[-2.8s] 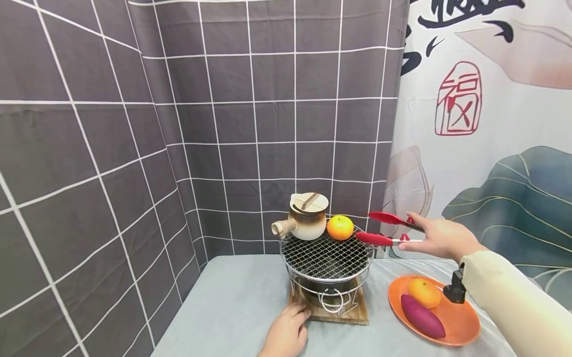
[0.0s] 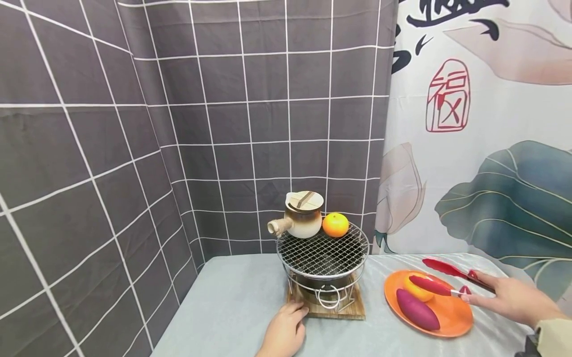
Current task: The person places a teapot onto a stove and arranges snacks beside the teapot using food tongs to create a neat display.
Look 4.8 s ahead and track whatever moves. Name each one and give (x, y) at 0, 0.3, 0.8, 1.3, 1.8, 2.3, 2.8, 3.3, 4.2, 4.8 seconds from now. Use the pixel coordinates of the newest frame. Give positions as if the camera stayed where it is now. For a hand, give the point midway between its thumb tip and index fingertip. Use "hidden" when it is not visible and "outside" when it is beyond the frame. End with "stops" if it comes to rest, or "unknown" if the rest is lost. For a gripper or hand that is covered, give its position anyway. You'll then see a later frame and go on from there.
red-tipped food tongs: (452, 281) (451, 285) (448, 293) (446, 296) (450, 290) (446, 277) (441, 263) (431, 242) (405, 232) (392, 234)
orange tangerine: (417, 288) (417, 288) (417, 288) (419, 286) (423, 280) (417, 267) (410, 255) (401, 236) (374, 227) (361, 232)
right hand: (478, 286) (476, 290) (471, 298) (467, 300) (472, 295) (468, 278) (462, 263) (453, 243) (425, 232) (410, 234)

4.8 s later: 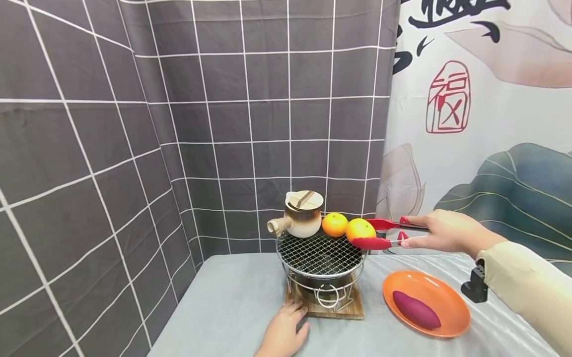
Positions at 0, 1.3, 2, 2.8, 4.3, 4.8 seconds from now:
red-tipped food tongs: (391, 234) (381, 239) (377, 241) (380, 237) (443, 270) (451, 296)
orange tangerine: (361, 232) (352, 243) stops
right hand: (409, 234) (394, 237) (391, 239) (395, 235) (464, 269) (471, 295)

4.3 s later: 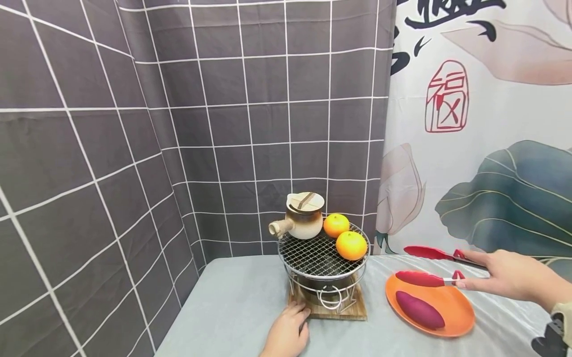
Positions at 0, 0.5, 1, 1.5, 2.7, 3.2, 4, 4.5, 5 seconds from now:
red-tipped food tongs: (445, 269) (454, 295) (459, 311) (459, 319) hidden (444, 243) (410, 216) (382, 218) (360, 228)
purple sweet potato: (420, 310) (420, 310) (420, 310) (420, 309) hidden (403, 236) (371, 213) (344, 216) (323, 228)
right hand: (466, 268) (474, 294) (479, 312) (478, 319) unknown

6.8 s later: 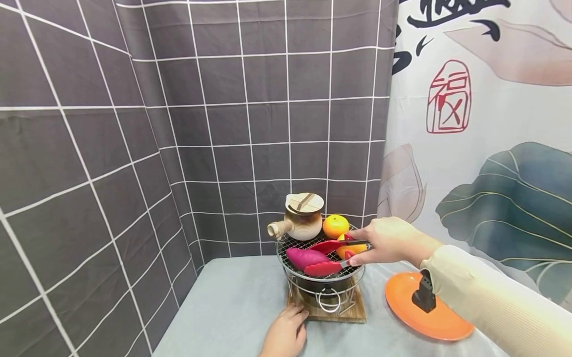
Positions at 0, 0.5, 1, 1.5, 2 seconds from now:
red-tipped food tongs: (341, 254) (341, 250) (351, 236) (390, 217) (427, 215)
right hand: (353, 251) (355, 246) (368, 233) (408, 219) (451, 219)

